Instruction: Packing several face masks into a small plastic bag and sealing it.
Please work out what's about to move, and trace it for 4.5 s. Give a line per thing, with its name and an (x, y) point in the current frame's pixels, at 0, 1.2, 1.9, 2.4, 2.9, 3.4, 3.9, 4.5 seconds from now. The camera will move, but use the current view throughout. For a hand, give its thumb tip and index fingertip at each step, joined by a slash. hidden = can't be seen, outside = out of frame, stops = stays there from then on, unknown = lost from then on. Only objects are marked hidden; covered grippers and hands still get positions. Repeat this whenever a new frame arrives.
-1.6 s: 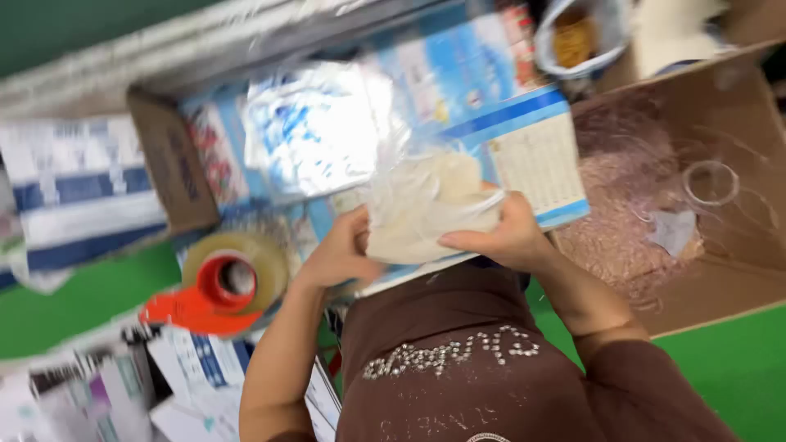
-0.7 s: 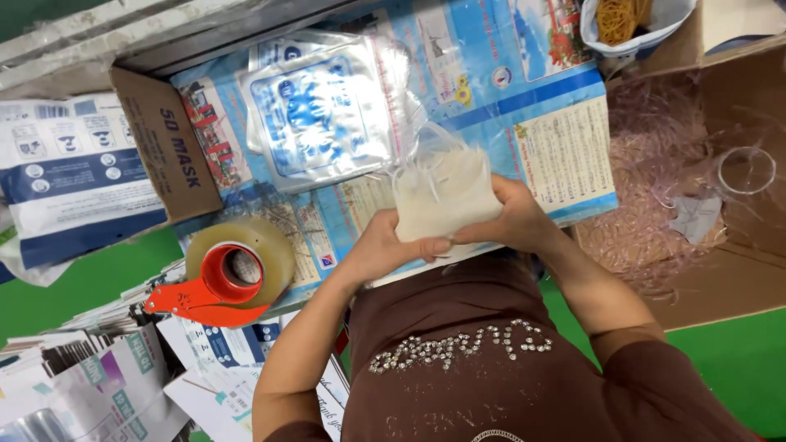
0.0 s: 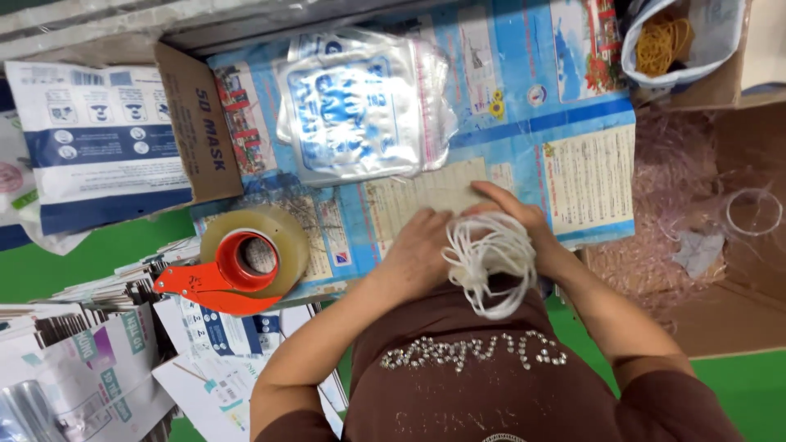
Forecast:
stack of cream face masks: (489, 252) (481, 138) (484, 245) (475, 243) (491, 277) (489, 254) (498, 254) (513, 300)
small clear plastic bag: (362, 113) (357, 97) (430, 182) (476, 236) (488, 256) (485, 243) (496, 240) (505, 294)
left hand: (460, 260)/(474, 242) (406, 140)/(403, 126) (496, 263)/(502, 238) (490, 237)/(473, 214) (468, 240)/(466, 198) (466, 231)/(461, 166) (465, 219)/(480, 188) (422, 252)/(441, 258)
right hand: (473, 243)/(475, 187) (470, 157)/(463, 132) (460, 244)/(458, 211) (484, 228)/(481, 214) (483, 209)/(488, 191) (520, 175)/(532, 161) (668, 221)/(671, 225) (561, 236)/(552, 236)

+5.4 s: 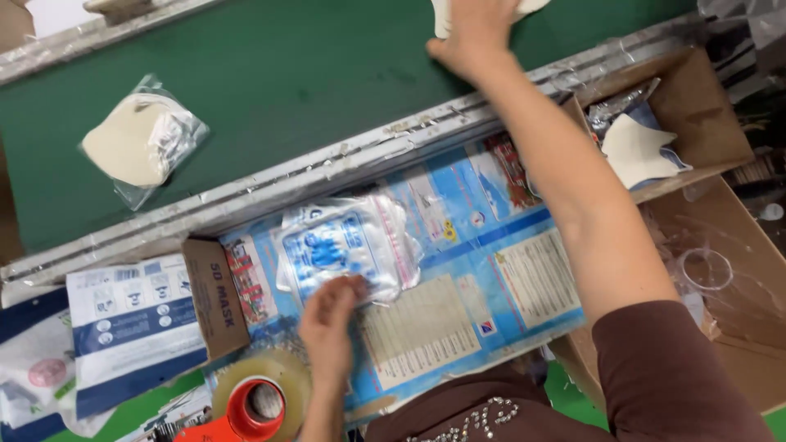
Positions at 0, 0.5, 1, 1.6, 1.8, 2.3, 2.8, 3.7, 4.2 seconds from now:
stack of cream face masks: hidden (399, 74) (409, 322) (423, 318) (417, 342) (435, 350) (417, 221) (434, 293) (421, 353)
small clear plastic bag: (341, 252) (341, 252) (341, 252) (341, 252) (341, 252) (341, 252) (316, 260) (337, 310) (421, 349)
left hand: (346, 294)/(344, 278) (362, 316)/(340, 280) (410, 340)/(383, 295) (407, 363)/(408, 338) (410, 351)/(409, 321) (431, 357)/(429, 322) (350, 253)/(333, 236) (377, 330)/(366, 307) (424, 373)/(407, 305)

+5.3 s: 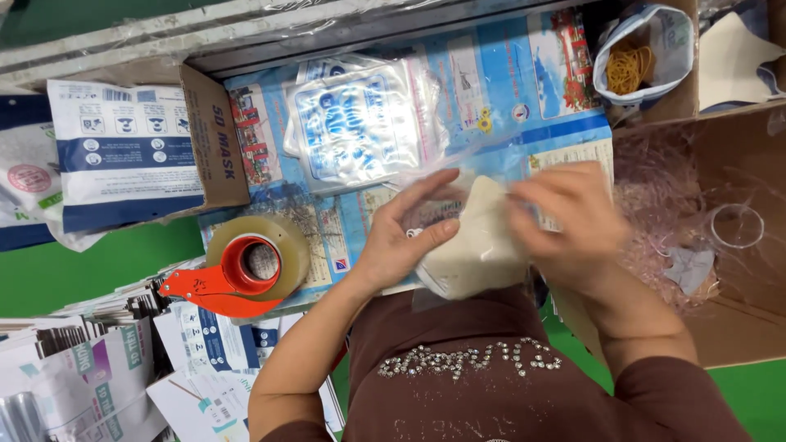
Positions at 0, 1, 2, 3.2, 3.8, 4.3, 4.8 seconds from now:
stack of cream face masks: (479, 246) hidden (639, 203) (581, 231) hidden hidden hidden
small clear plastic bag: (469, 236) (486, 226) (535, 219) (549, 233) hidden hidden hidden
left hand: (456, 230)/(453, 182) (456, 234)/(454, 172) (464, 228)/(470, 190) (427, 252)/(423, 248) (447, 197)/(449, 191) (477, 215)/(481, 206) (455, 203)/(447, 164)
right hand: (511, 198)/(516, 184) (669, 200)/(683, 196) (690, 266)/(688, 269) (528, 220)/(539, 208) (498, 70)/(508, 35) outside outside

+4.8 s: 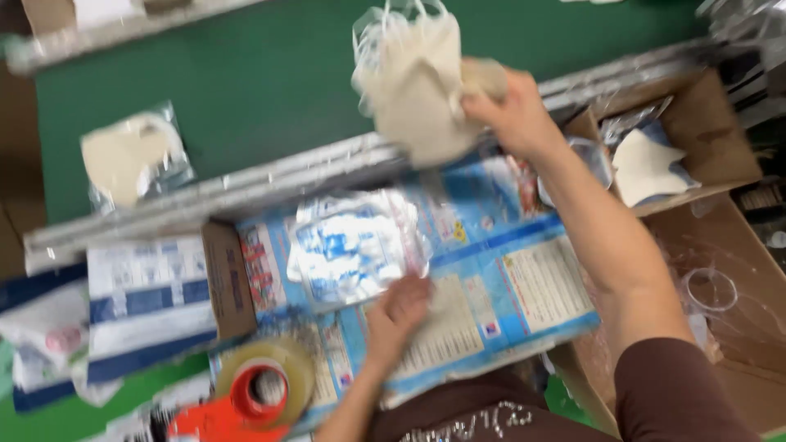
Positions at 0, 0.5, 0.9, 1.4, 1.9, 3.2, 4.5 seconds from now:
stack of cream face masks: (420, 88) (399, 321) (410, 341) (412, 331) (422, 347) (418, 269) (411, 303)
small clear plastic bag: (359, 249) (359, 249) (359, 249) (359, 249) (359, 249) (336, 274) (419, 300)
left hand: (425, 309)/(414, 275) (403, 336)/(372, 289) (313, 327)/(395, 321) (419, 337)/(410, 303) (432, 355)/(426, 330) (383, 309)/(382, 299) (409, 311)/(398, 309)
right hand: (464, 104)/(454, 70) (422, 345)/(405, 274) (460, 351)/(429, 301) (418, 331)/(415, 293) (425, 332)/(420, 307) (412, 292)/(408, 266) (438, 297)/(442, 276)

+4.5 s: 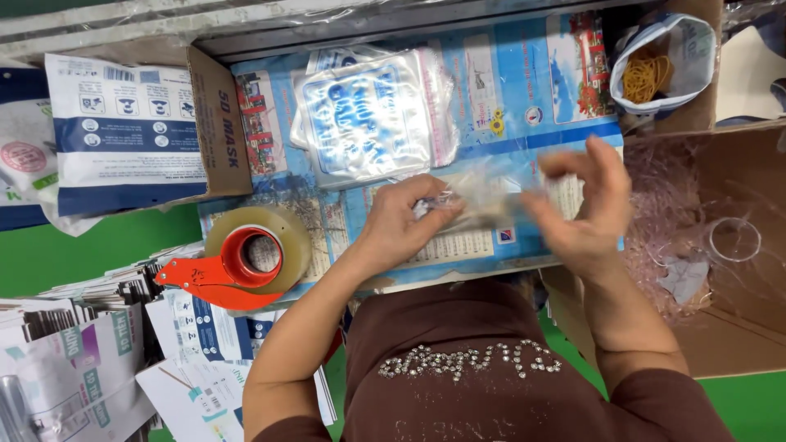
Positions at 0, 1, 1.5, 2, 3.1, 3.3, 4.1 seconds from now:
stack of cream face masks: (473, 203) (472, 253) (468, 240) (515, 254) (500, 254) (410, 77) outside
small clear plastic bag: (473, 199) (464, 235) (466, 225) (514, 236) (490, 252) (402, 77) outside
left hand: (459, 210)/(444, 205) (459, 225)/(447, 167) (446, 229)/(434, 169) (485, 218)/(501, 197) (428, 248)/(427, 244) (345, 125)/(328, 121) (514, 211)/(520, 201)
right hand: (498, 200)/(510, 175) (461, 187)/(457, 161) (644, 131)/(629, 102) (636, 232)/(647, 216) (545, 212)/(552, 198) (587, 158)/(593, 149) (526, 155)/(528, 146)

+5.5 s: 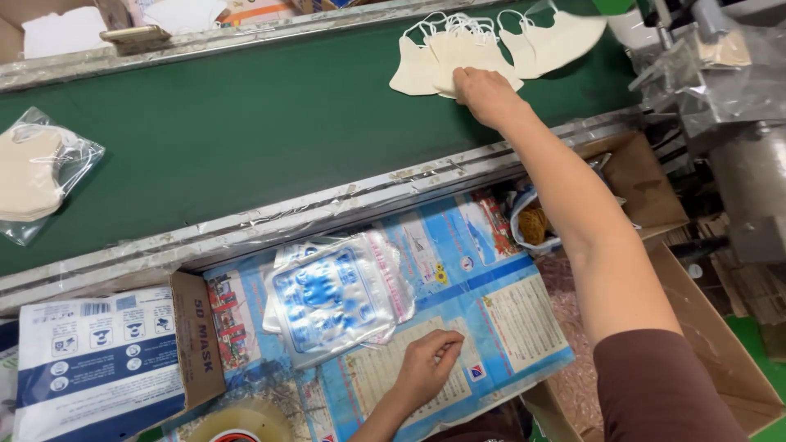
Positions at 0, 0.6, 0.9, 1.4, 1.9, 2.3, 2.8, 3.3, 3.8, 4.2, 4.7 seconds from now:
stack of cream face masks: (452, 61) (431, 55) (403, 246) (393, 305) (405, 306) (388, 304) (383, 302) (397, 336) (425, 342) (425, 347) (426, 371)
single cream face mask: hidden (484, 76) (484, 76) (484, 76) (484, 76) (484, 76) (444, 223) (411, 344) (450, 342) (446, 338) (452, 360)
left hand: (459, 347)/(460, 340) (455, 337)/(447, 313) (351, 300)/(377, 273) (386, 327)/(379, 313) (374, 353)/(391, 315) (388, 334)/(374, 311) (377, 335)/(364, 310) (377, 362)/(383, 342) (405, 376)/(400, 353) (398, 367)/(406, 348) (423, 396)/(416, 356)
right hand: (463, 96)/(463, 81) (454, 81)/(458, 76) (435, 254)/(428, 243) (481, 212)/(482, 214) (423, 307)/(427, 294) (415, 282)/(413, 262) (446, 88)/(449, 94) (427, 348)/(413, 329) (444, 287)/(444, 274) (429, 406)/(424, 385) (439, 406)/(424, 336)

